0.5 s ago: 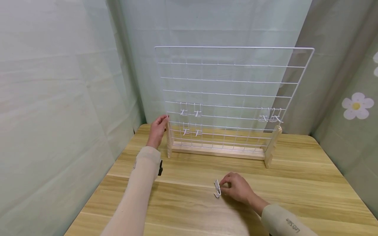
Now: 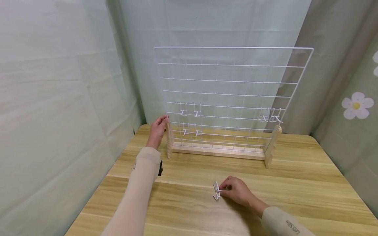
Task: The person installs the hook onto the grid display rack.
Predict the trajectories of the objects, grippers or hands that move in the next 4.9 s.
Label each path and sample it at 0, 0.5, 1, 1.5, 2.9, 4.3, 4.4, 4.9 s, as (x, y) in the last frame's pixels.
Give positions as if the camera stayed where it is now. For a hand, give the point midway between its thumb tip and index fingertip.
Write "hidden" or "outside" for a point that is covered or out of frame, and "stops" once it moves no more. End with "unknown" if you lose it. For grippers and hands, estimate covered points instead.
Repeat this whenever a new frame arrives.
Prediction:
white wire hook: (217, 191) (217, 189) (216, 187) (216, 183) (225, 167) (246, 150) (246, 149) (250, 140)
right hand: (213, 193) (213, 191) (212, 189) (212, 185) (220, 170) (241, 153) (241, 151) (243, 142)

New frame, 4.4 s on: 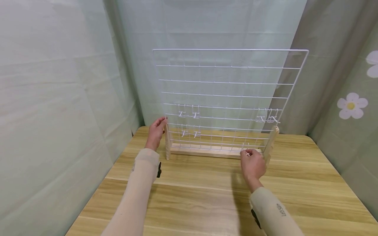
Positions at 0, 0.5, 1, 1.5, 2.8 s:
white wire hook: (245, 149) (248, 140) (253, 134) stops
right hand: (239, 152) (241, 143) (246, 137) (253, 136) (250, 138)

